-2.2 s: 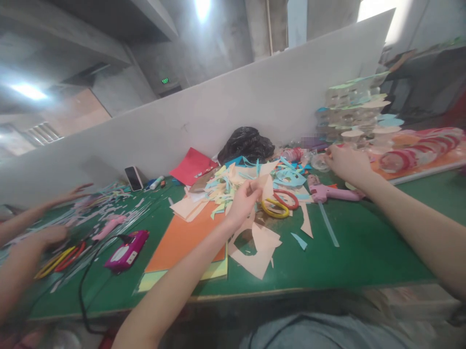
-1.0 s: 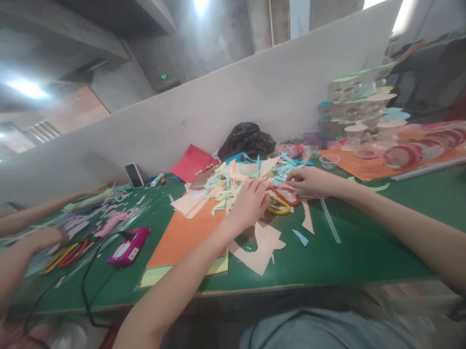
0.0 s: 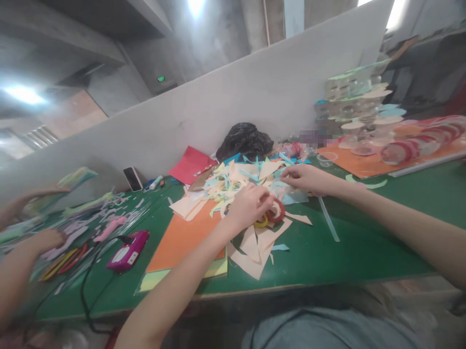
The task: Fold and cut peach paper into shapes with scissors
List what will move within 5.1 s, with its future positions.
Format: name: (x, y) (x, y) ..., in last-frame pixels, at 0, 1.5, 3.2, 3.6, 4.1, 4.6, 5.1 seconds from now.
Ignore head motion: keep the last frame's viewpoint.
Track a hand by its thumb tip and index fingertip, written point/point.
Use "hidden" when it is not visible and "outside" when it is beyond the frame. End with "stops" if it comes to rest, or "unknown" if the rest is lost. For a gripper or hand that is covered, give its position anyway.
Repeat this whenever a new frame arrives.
pink hot glue gun: (331, 187) (331, 187) (300, 164) stops
small clear plastic cup: (275, 177) (264, 185) (257, 182) stops
left hand: (275, 198)/(268, 202) (275, 198)/(267, 181) (265, 190)/(257, 179) stops
right hand: (281, 181)/(283, 184) (305, 164)/(304, 168) (291, 177)/(320, 186) (288, 178)/(312, 193) (291, 177)/(312, 194) stops

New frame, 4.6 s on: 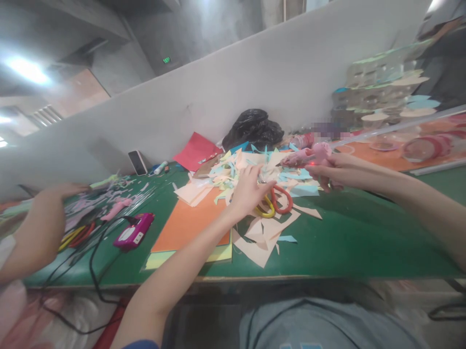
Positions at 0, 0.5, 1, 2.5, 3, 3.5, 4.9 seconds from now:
pink hot glue gun: (313, 155) (312, 156) (313, 156) (310, 164) (309, 165) (310, 164) (303, 167)
right hand: (301, 169)/(325, 189) (302, 169)/(327, 187) (302, 169)/(329, 187) (300, 178)/(329, 193) (300, 177)/(332, 195) (302, 179)/(331, 194) (294, 181)/(322, 197)

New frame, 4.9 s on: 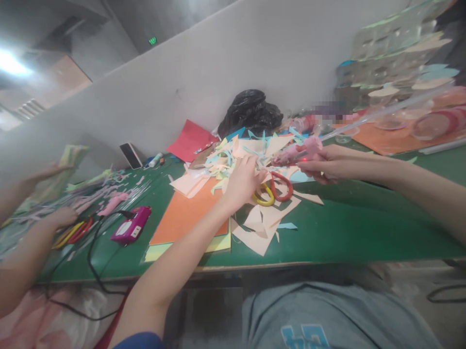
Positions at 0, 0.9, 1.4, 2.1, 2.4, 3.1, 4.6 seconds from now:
right hand: (294, 166)/(323, 183) (294, 166)/(325, 182) (294, 166)/(324, 182) (294, 166)/(325, 181) (294, 166)/(326, 181) (293, 158)/(306, 171) (292, 157)/(306, 171)

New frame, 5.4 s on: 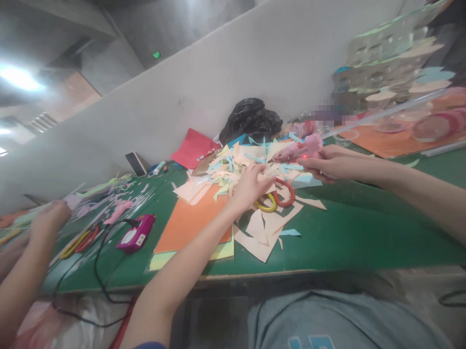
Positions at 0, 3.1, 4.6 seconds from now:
pink hot glue gun: (302, 148) hidden (350, 164)
small clear plastic cup: (268, 170) (251, 151) (259, 167)
left hand: (273, 178)/(268, 170) (254, 160)/(248, 152) (269, 170)/(263, 168)

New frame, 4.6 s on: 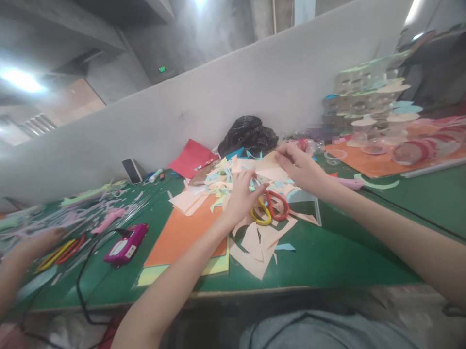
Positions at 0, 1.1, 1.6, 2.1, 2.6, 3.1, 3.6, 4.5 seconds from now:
right hand: (277, 156)/(279, 162) (274, 164)/(275, 165) (274, 167)/(274, 168) (273, 167)/(272, 171) (273, 167)/(270, 171) (271, 171)/(264, 175) (270, 174)/(265, 177) (272, 177)/(268, 179)

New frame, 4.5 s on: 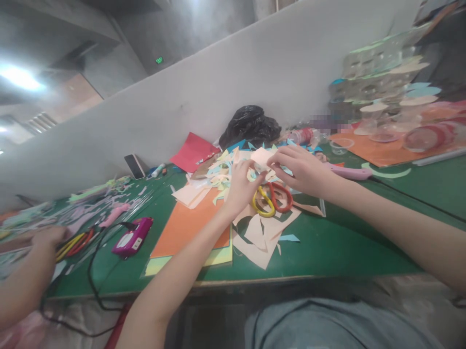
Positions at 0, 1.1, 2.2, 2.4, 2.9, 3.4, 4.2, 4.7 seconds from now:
left hand: (263, 172)/(258, 171) (261, 169)/(254, 172) (261, 169)/(256, 165) (263, 168)/(259, 167) (266, 167)/(264, 173) (266, 166)/(265, 176) (266, 166)/(266, 176) (265, 166)/(264, 181)
right hand: (274, 168)/(270, 170) (279, 168)/(267, 154) (276, 169)/(267, 159) (275, 166)/(268, 160) (276, 161)/(274, 164) (277, 163)/(275, 165) stops

